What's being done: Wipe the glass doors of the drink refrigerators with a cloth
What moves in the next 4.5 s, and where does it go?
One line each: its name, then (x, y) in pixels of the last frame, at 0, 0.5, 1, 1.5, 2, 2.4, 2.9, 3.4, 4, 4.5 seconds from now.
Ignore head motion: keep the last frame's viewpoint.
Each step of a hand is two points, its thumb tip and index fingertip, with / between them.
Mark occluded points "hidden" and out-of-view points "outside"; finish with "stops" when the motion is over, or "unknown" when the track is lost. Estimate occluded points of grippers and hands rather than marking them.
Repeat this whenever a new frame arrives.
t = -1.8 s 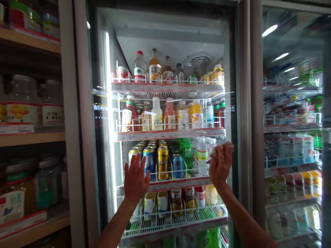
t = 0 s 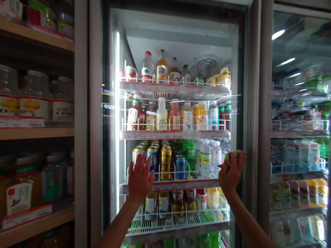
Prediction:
crumpled off-white cloth: (237, 156) (235, 146) (233, 139) (211, 132) (160, 157) (113, 146) (132, 133) (136, 116) (124, 102) (130, 92)
left hand: (153, 170)/(151, 158) (153, 170)/(151, 158) (152, 171)/(151, 158) (153, 173)/(151, 158) (171, 177)/(165, 161) (128, 154)/(118, 143) (140, 145)/(141, 132) (144, 130)/(146, 118) (138, 112)/(133, 100) (142, 100)/(138, 89)
right hand: (222, 165)/(227, 155) (222, 156)/(228, 145) (221, 148)/(227, 137) (206, 143)/(208, 131) (163, 181)/(164, 160) (218, 133)/(223, 121) (215, 137)/(218, 125) (216, 137)/(218, 125) (217, 137)/(219, 126) (216, 118)/(221, 106)

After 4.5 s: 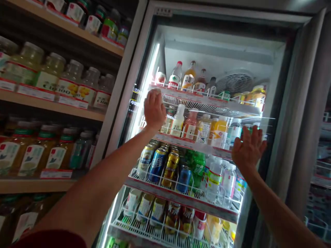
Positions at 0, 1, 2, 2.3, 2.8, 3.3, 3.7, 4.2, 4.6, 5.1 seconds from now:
crumpled off-white cloth: (155, 94) (187, 97) (209, 122) (181, 103) (146, 100) (140, 113) (144, 124) (145, 126) (135, 121) (171, 118)
left hand: (163, 103)/(163, 93) (189, 109)/(192, 97) (206, 132)/(214, 123) (184, 113)/(187, 102) (156, 113)/(157, 101) (147, 129)/(149, 115) (150, 142)/(154, 130) (148, 144)/(151, 132) (144, 138)/(145, 126) (173, 136)/(179, 123)
right hand: (236, 138)/(245, 126) (238, 140)/(244, 128) (242, 140)/(248, 128) stops

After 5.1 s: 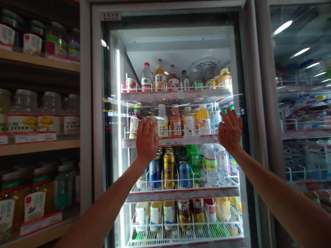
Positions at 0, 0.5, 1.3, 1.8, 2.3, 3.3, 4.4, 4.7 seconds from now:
crumpled off-white cloth: (149, 122) (176, 109) (217, 93) (220, 90) (227, 125) (227, 105) (203, 149) (209, 148)
left hand: (158, 138)/(159, 124) (180, 125)/(184, 112) (222, 106)/(225, 96) (225, 103)/(229, 93) (214, 143)/(217, 122) (141, 140)/(136, 124) stops
right hand: (221, 124)/(220, 114) (224, 124)/(223, 112) (273, 116)/(272, 99) (295, 115)/(293, 98) (216, 137)/(216, 123) (212, 115)/(214, 104) (202, 166)/(196, 156) (203, 160)/(200, 148)

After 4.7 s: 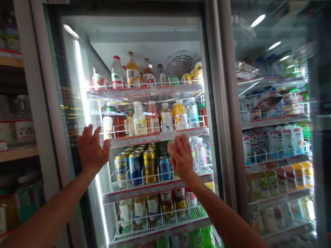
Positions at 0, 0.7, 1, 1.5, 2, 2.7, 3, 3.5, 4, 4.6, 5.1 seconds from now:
crumpled off-white cloth: (178, 143) (205, 146) (160, 163) (177, 161) (204, 161) (167, 177) (203, 168) (185, 153) (147, 161) (135, 181) (115, 181)
left hand: (110, 141)/(101, 127) (109, 142)/(100, 127) (109, 142)/(100, 128) (109, 142)/(100, 128) (109, 142)/(100, 128) (109, 142)/(100, 129) (109, 142)/(99, 129) (109, 140)/(99, 128) (109, 172)/(104, 159) (103, 186)/(102, 172) (89, 223)/(91, 205)
right hand: (174, 155)/(169, 144) (193, 155)/(192, 144) (162, 177)/(154, 170) (175, 174)/(168, 166) (190, 172)/(188, 163) (167, 190)/(160, 181) (192, 178)/(193, 167) (179, 165)/(177, 154) (148, 176)/(138, 168) (133, 197)/(121, 192) (114, 203)/(102, 200)

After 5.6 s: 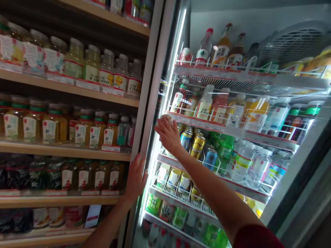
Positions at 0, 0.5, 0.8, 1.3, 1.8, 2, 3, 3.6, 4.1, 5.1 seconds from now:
crumpled off-white cloth: (165, 121) (180, 104) (187, 125) (249, 124) (250, 141) (258, 136) (206, 121) (202, 130) (217, 142) (253, 143)
left hand: (145, 171)/(145, 158) (156, 175)/(157, 162) (167, 174)/(168, 161) (198, 169)/(201, 155) (259, 170)/(261, 151) (269, 154)/(271, 138) (212, 135)/(215, 122) (204, 143)/(209, 133) (213, 152)/(222, 144) (247, 152)/(261, 145)
right hand: (159, 139)/(154, 132) (170, 123)/(166, 114) (178, 155)/(171, 148) (230, 139)/(226, 130) (246, 156)/(259, 140) (266, 160)/(287, 143) (300, 152)/(309, 139) (288, 154)/(304, 142) (284, 157)/(298, 146) (290, 159)/(301, 146)

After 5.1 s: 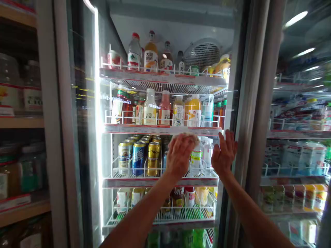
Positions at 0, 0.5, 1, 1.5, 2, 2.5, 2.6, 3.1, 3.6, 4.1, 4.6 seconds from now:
crumpled off-white cloth: (187, 140) (208, 139) (215, 123) (203, 101) (175, 89) (156, 100) (115, 82) (115, 81) (109, 83) (99, 92) (99, 92)
left hand: (185, 150)/(192, 140) (200, 146)/(210, 137) (209, 132)/(217, 124) (198, 111)/(206, 102) (171, 100)/(176, 89) (153, 112)/(161, 101) (122, 94)/(122, 80) (122, 96)/(121, 82) (118, 97)/(119, 82) (109, 108)/(109, 93) (111, 108)/(110, 92)
right hand: (216, 145)/(220, 133) (218, 146)/(224, 133) (220, 149)/(231, 135) (223, 113)/(231, 99) (206, 106)/(215, 94) (207, 108)/(214, 96) (207, 108)/(214, 96) (207, 108)/(214, 96) stops

